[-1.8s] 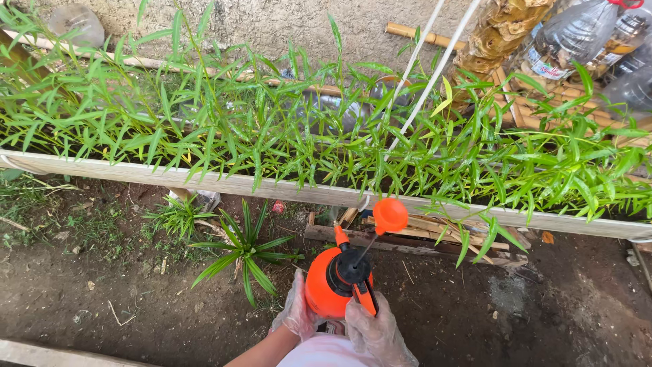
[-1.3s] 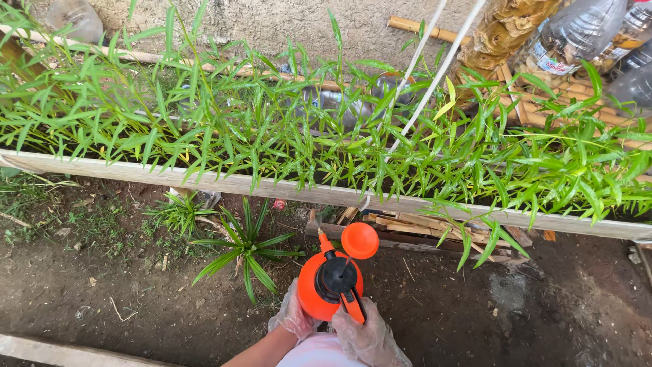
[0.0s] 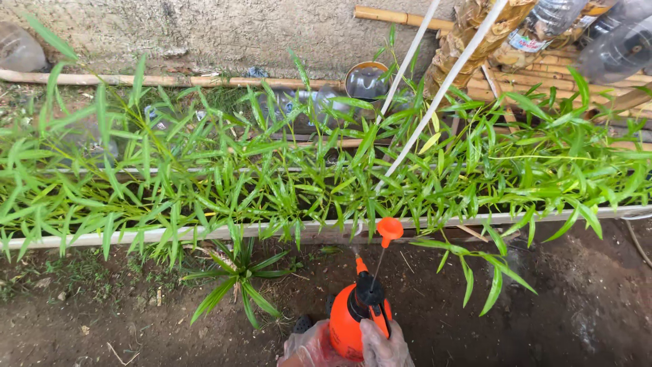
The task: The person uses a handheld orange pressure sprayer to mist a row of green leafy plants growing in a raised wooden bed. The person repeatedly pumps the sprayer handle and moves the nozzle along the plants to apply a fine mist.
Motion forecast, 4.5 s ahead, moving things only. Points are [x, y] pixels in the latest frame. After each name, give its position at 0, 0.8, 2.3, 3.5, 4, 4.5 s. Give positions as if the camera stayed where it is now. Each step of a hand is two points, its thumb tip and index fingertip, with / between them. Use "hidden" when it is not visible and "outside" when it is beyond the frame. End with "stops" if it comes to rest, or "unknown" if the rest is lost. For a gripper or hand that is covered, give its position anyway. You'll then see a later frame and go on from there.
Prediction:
orange pressure sprayer: [359, 313] [382, 300] [344, 292] [388, 313] [399, 306] [393, 294]
left hand: [353, 307]/[371, 302] [317, 253]/[330, 254] [358, 285]/[346, 274] [360, 284]/[379, 272] [347, 280]/[354, 270] [355, 282]/[384, 296]
right hand: [368, 327]/[372, 308] [392, 303]/[393, 303] [349, 309]/[355, 304] [408, 339]/[413, 350] [429, 331]/[431, 330] [409, 307]/[413, 322]

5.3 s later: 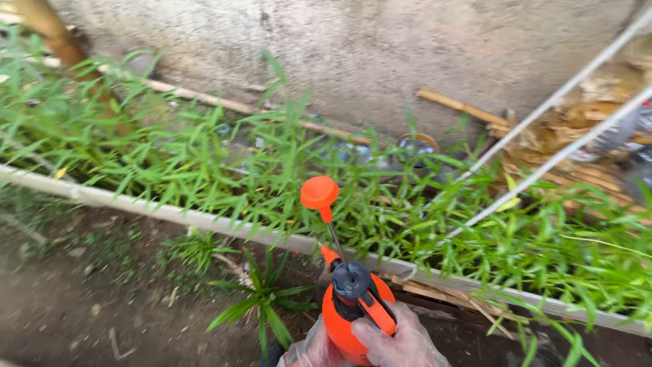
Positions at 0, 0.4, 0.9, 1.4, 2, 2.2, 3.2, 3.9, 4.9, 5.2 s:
orange pressure sprayer: [356, 306] [330, 314] [326, 306] [327, 303] [322, 315] [318, 325] [331, 314] [362, 309] [372, 321] [378, 300]
left hand: [350, 291]/[379, 296] [296, 309]/[319, 303] [341, 338]/[344, 325] [330, 317]/[336, 309] [340, 327]/[326, 331] [337, 318]/[336, 318] [350, 319]/[345, 317] [379, 318]/[370, 327] [394, 304]/[377, 324] [397, 301]/[391, 306]
right hand: [359, 327]/[350, 295] [337, 318]/[339, 313] [342, 330]/[331, 308] [329, 366]/[329, 322] [356, 242]/[359, 225] [316, 278]/[322, 272] [416, 234]/[430, 255] [446, 235]/[436, 216] [385, 261]/[393, 267] [451, 211]/[449, 207]

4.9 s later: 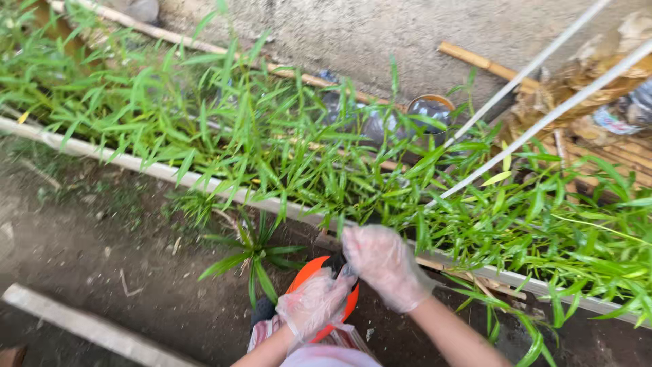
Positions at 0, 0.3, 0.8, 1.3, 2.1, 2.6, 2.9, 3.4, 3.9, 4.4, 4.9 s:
orange pressure sprayer: [326, 291] [325, 273] [333, 281] [327, 296] [332, 281] [318, 294] [332, 274] [326, 296] [321, 281] [322, 288] [327, 285]
left hand: [354, 275]/[338, 292] [352, 273]/[349, 277] [356, 272]/[341, 293] [362, 284]/[357, 288] [357, 282]/[344, 282] [344, 287]/[344, 276] [353, 279]/[342, 280] [345, 282]/[331, 300] [349, 275]/[329, 287] [345, 278]/[327, 292] [350, 277]/[333, 294]
right hand: [343, 231]/[350, 238] [409, 182]/[407, 178] [390, 209]/[388, 207] [354, 233]/[361, 242] [384, 211]/[388, 214] [335, 234]/[340, 239] [408, 191]/[418, 208] [352, 238]/[359, 243] [387, 207]/[399, 223] [404, 202]/[413, 218] [395, 209]/[400, 218]

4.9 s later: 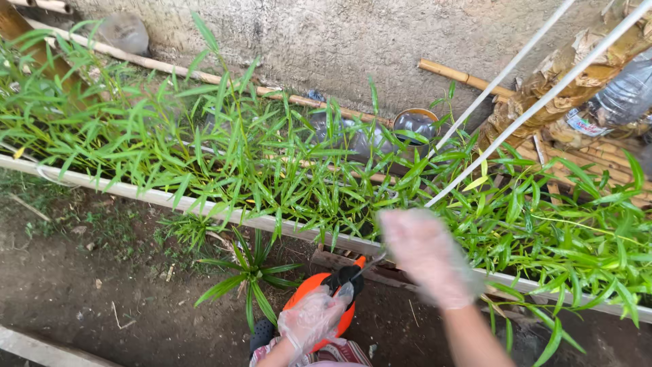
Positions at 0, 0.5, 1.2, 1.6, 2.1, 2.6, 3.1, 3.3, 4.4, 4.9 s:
orange pressure sprayer: [324, 300] [318, 305] [322, 292] [322, 287] [322, 287] [331, 281] [335, 292] [334, 306] stops
left hand: [346, 292]/[329, 310] [343, 294]/[333, 307] [345, 301]/[348, 286] [346, 285]/[331, 299] [346, 279]/[331, 296] [354, 280]/[345, 294] [348, 274]/[364, 300] [334, 279]/[349, 288] [303, 291]/[303, 300] [314, 300]/[329, 320]
right hand: [388, 223]/[393, 232] [343, 251]/[352, 262] [372, 209]/[376, 217] [393, 195]/[404, 217] [433, 213]/[432, 208] [348, 315]/[341, 306] [354, 309]/[347, 312] [358, 309]/[364, 298] [358, 295]/[346, 299] [365, 292]/[352, 292]

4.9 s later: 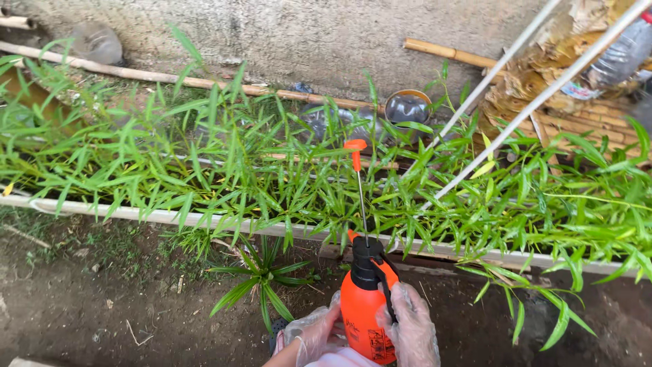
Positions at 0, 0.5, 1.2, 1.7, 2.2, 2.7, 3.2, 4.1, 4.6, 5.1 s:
orange pressure sprayer: [368, 301] [382, 302] [403, 311] [403, 309] [398, 310] [401, 309] [392, 313] [376, 303] [365, 306] [350, 316]
left hand: [341, 301]/[359, 317] [351, 308]/[362, 318] [345, 305]/[344, 319] [344, 310]/[348, 324] [335, 300]/[333, 304] [342, 306]/[340, 312] [352, 314]/[348, 319] [355, 301]/[393, 301] [340, 306]/[377, 317] [329, 312]/[365, 329]
right hand: [396, 286]/[383, 288] [413, 289]/[410, 280] [433, 295]/[419, 299] [433, 296]/[419, 300] [428, 293]/[413, 301] [432, 293]/[417, 299] [420, 302]/[410, 309] [414, 302]/[422, 259] [392, 304]/[409, 246] [365, 305]/[390, 248]

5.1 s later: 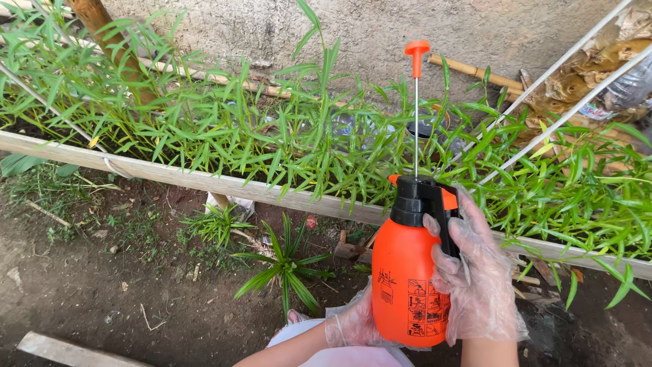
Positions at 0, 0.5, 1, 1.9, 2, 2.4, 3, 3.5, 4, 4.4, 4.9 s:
orange pressure sprayer: [411, 267] [397, 268] [396, 262] [350, 263] [347, 263] [349, 256] stops
left hand: [377, 276]/[409, 294] [368, 277]/[399, 297] [366, 268]/[399, 284] [344, 244]/[375, 257] [338, 249]/[367, 259] [322, 259]/[342, 273] [319, 267]/[340, 278] [317, 271]/[342, 284] [320, 271]/[341, 285] stops
right hand: [456, 226]/[465, 193] [435, 223]/[444, 196] [439, 223]/[449, 197] [386, 247]/[370, 264] [379, 241]/[361, 260] [377, 224]/[362, 241] stops

